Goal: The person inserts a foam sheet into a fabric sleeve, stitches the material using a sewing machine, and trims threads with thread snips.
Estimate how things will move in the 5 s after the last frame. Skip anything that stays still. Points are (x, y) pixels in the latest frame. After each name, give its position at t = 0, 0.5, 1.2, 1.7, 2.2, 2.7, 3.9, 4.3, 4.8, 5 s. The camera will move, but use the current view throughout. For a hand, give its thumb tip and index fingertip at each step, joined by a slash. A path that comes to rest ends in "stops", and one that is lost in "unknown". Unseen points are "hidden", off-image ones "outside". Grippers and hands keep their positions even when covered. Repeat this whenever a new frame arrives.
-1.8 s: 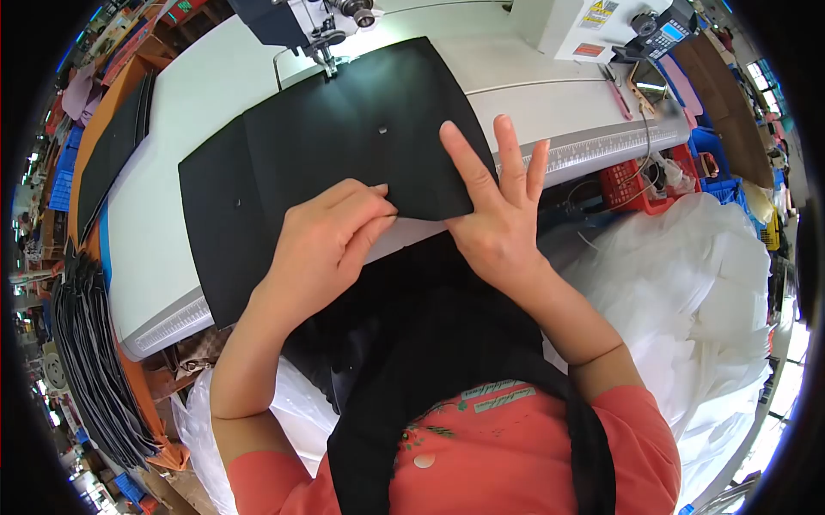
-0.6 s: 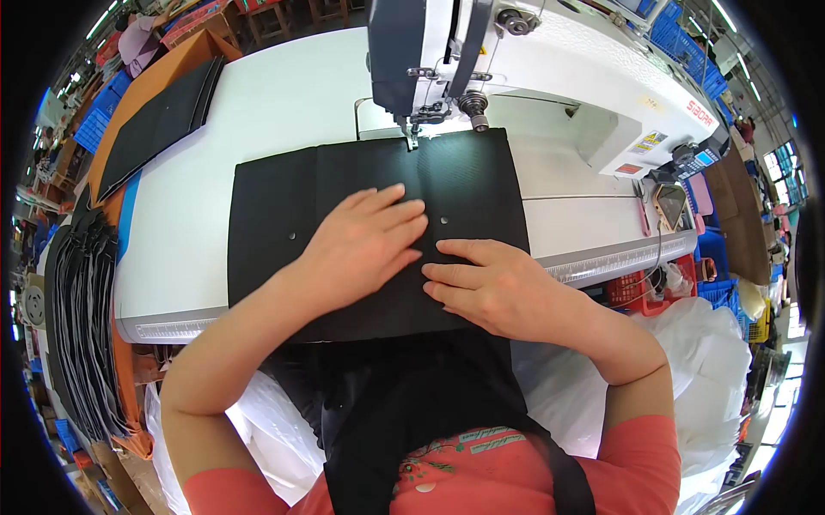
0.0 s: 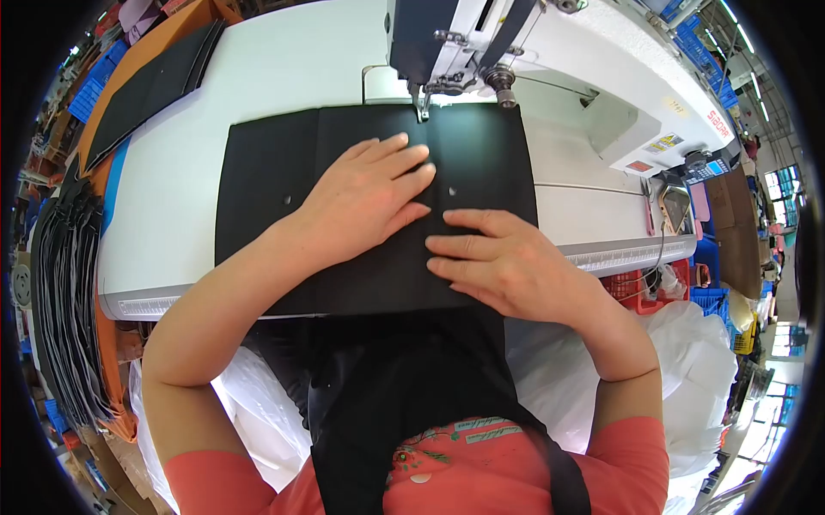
black fabric sleeve panel: (374, 202) (376, 196) (375, 149) (373, 117) (372, 89) (371, 77) (369, 50) (368, 51) (370, 59) (371, 60)
left hand: (412, 204)/(424, 167) (395, 269)/(418, 229) (401, 215)/(411, 187) (400, 171)/(407, 151) (398, 136)/(404, 123) (395, 124)/(403, 111) (383, 94)/(397, 81) (383, 95)/(395, 81) (382, 101)/(397, 87) (382, 106)/(397, 92)
right hand: (461, 276)/(445, 260) (461, 277)/(437, 259) (456, 232)/(435, 212) (453, 198)/(432, 177) (447, 180)/(427, 155) (453, 173)/(437, 152) (455, 154)/(449, 140) (463, 149)/(454, 132) stops

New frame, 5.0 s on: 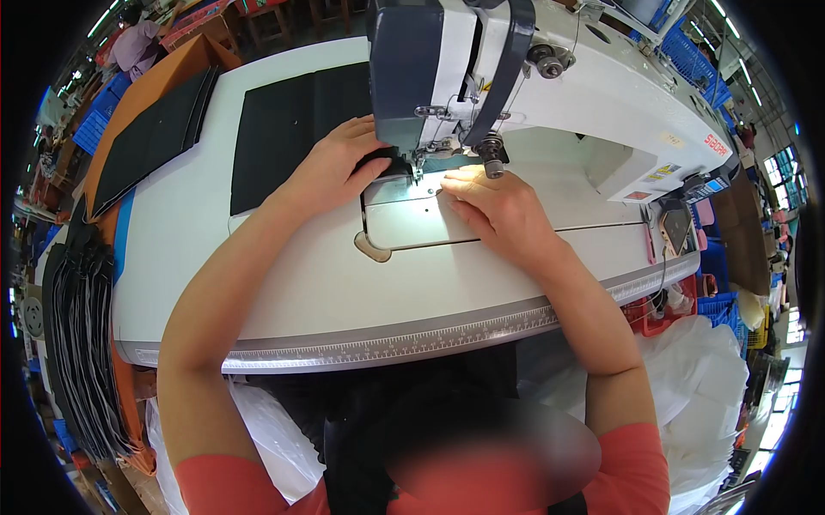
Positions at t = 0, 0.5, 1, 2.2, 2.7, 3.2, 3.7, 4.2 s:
black fabric sleeve panel: (361, 120) (355, 118) (284, 186) (268, 276) (267, 282) (271, 278) (291, 267) (257, 314)
pink thread snips: (648, 237) (648, 237) (648, 237) (648, 237) (648, 237) (648, 237) (626, 238) (593, 239)
left hand: (375, 165)/(389, 148) (384, 159)/(390, 147) (340, 172)/(334, 159) (328, 296)/(308, 266) (331, 326)/(324, 284) (311, 328)/(324, 285) (306, 342)/(339, 320) (309, 342)/(328, 325)
right hand: (459, 204)/(447, 186) (462, 203)/(453, 188) (454, 190)/(449, 173) (447, 224)/(432, 206) (383, 293)/(367, 285) (407, 288)/(402, 282) (633, 246)/(638, 232) (590, 258)/(586, 235)

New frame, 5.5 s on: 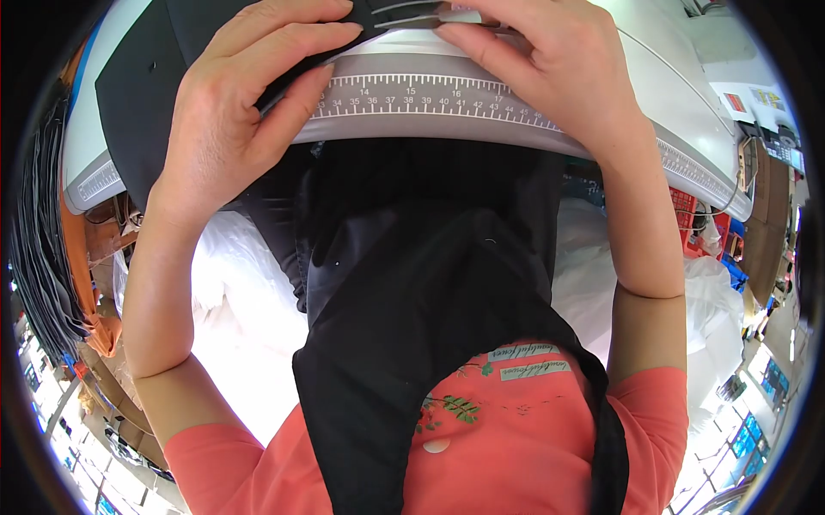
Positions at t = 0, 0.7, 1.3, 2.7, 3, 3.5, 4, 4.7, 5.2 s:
black fabric sleeve panel: (226, 32) (218, 25) (216, 21) (226, 29) (223, 27) (274, 10) (274, 10) (274, 10) outside
pink thread snips: (451, 15) (445, 4) (428, 4) (433, 42) (441, 49) (447, 44) (434, 203) outside (436, 6)
left hand: (318, 68)/(353, 39) (343, 7)/outside (364, 13)/outside (351, 28)/outside (340, 25)/outside (332, 40)/(352, 10) (413, 193)/(423, 184) (333, 79)/(342, 52) (340, 64)/(344, 40)
right hand: (451, 24)/outside (450, 21)/(443, 4) (424, 28)/(449, 14) (429, 33)/(461, 36) (439, 29)/(466, 33) (455, 24)/(475, 36) (452, 183)/(452, 202) (511, 43)/(496, 1) (462, 50)/(421, 3)

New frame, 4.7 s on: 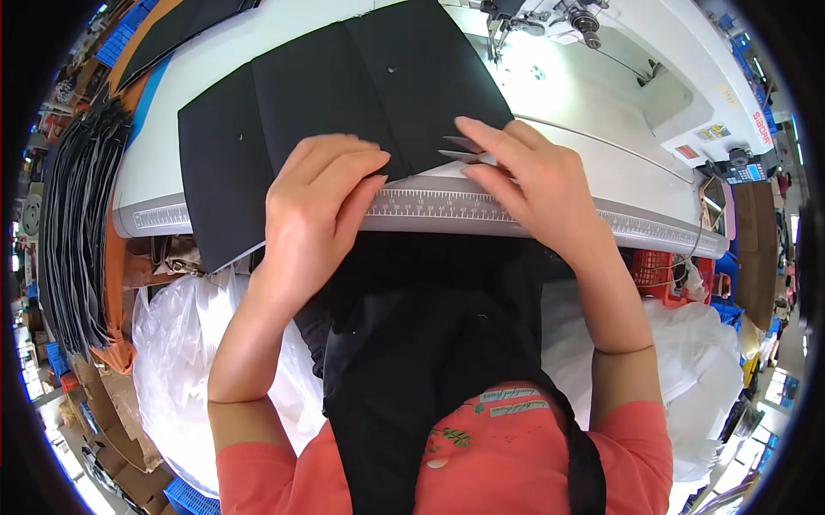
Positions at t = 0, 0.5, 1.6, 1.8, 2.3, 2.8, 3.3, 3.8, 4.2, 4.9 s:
pink thread snips: (480, 154) (439, 168) (419, 189) (443, 155) (440, 161) (443, 165) (466, 119) (444, 167) (433, 164) (500, 136)
left hand: (376, 192)/(383, 177) (378, 180)/(381, 164) (379, 184)/(381, 163) (379, 187)/(381, 164) (375, 189)/(383, 162) (377, 194)/(383, 162) (377, 196)/(382, 164) (380, 192)/(380, 166) (379, 191)/(380, 166) (376, 159)/(386, 146)
right hand: (481, 167)/(472, 139) (453, 172)/(428, 140) (447, 173)/(422, 144) (457, 159)/(434, 129) (458, 160)/(434, 134) (460, 166)/(435, 137) (447, 155)/(434, 109) (463, 176)/(438, 146) (454, 165)/(430, 137) (485, 156)/(483, 127)

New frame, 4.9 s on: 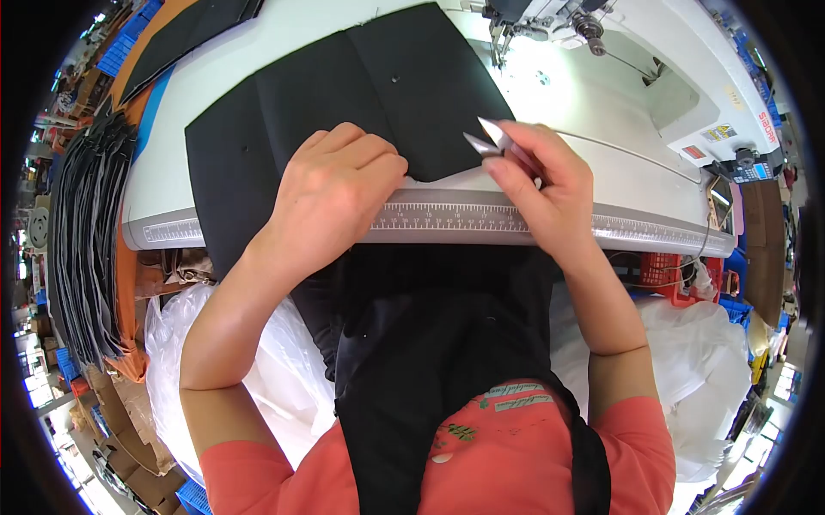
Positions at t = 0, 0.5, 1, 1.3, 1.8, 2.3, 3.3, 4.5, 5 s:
black fabric sleeve panel: (322, 118) (263, 20) (217, 49) (218, 53) (245, 53) (268, 60) (313, 76) (321, 132) (325, 138)
pink thread snips: (505, 149) (366, 47) (309, 15) (305, 16) (331, 22) (348, 33) (426, 81) (664, 171) (666, 183)
left hand: (383, 175)/(392, 161) (205, 36)/(234, 22) (160, 39)/(195, 15) (158, 49)/(197, 16) (197, 49)/(222, 26) unknown
right hand: (491, 170)/(488, 140) (342, 75)/(366, 79) (268, 53)/(300, 50) (273, 52)/(303, 51) (306, 45)/(336, 49) (313, 54)/(338, 57) (420, 102)/(424, 90) (661, 163)/(667, 161) (542, 175)/(538, 152)

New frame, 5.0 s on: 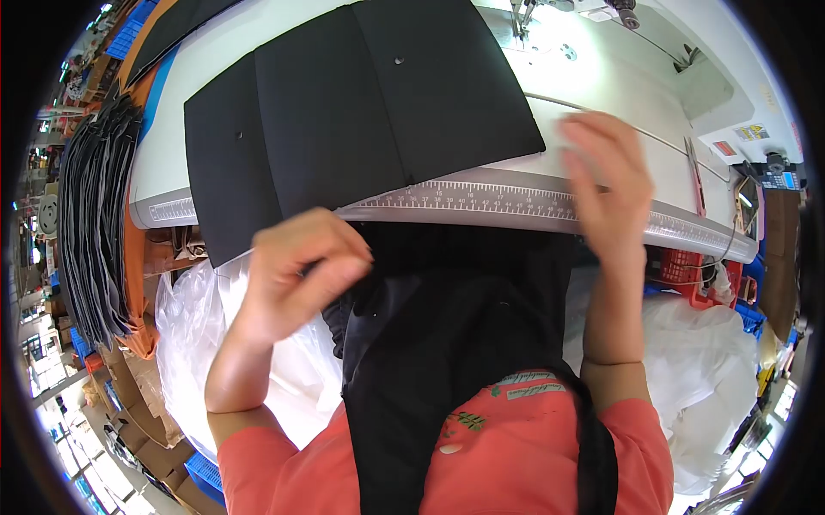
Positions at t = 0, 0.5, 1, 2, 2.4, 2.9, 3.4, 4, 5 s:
black fabric sleeve panel: (322, 109) (317, 114) (316, 116) (311, 177) (310, 176) (306, 184) (321, 176) (336, 189) (365, 197)
left hand: (359, 258)/(355, 267) (330, 194)/(398, 226) (314, 200)/(386, 223) (345, 311)/(365, 302) (373, 289)/(392, 297) (394, 360)/(418, 337) (311, 276)/(322, 260) (293, 137)/(274, 95) (322, 117)/(280, 82)
right hand: (566, 156)/(562, 130) (435, 196)/(440, 188) (475, 203)/(485, 192) (439, 194)/(435, 174) (416, 175)/(402, 143) (427, 188)/(408, 129) (606, 198)/(601, 193) (483, 263)/(472, 266) (510, 278)/(494, 295)

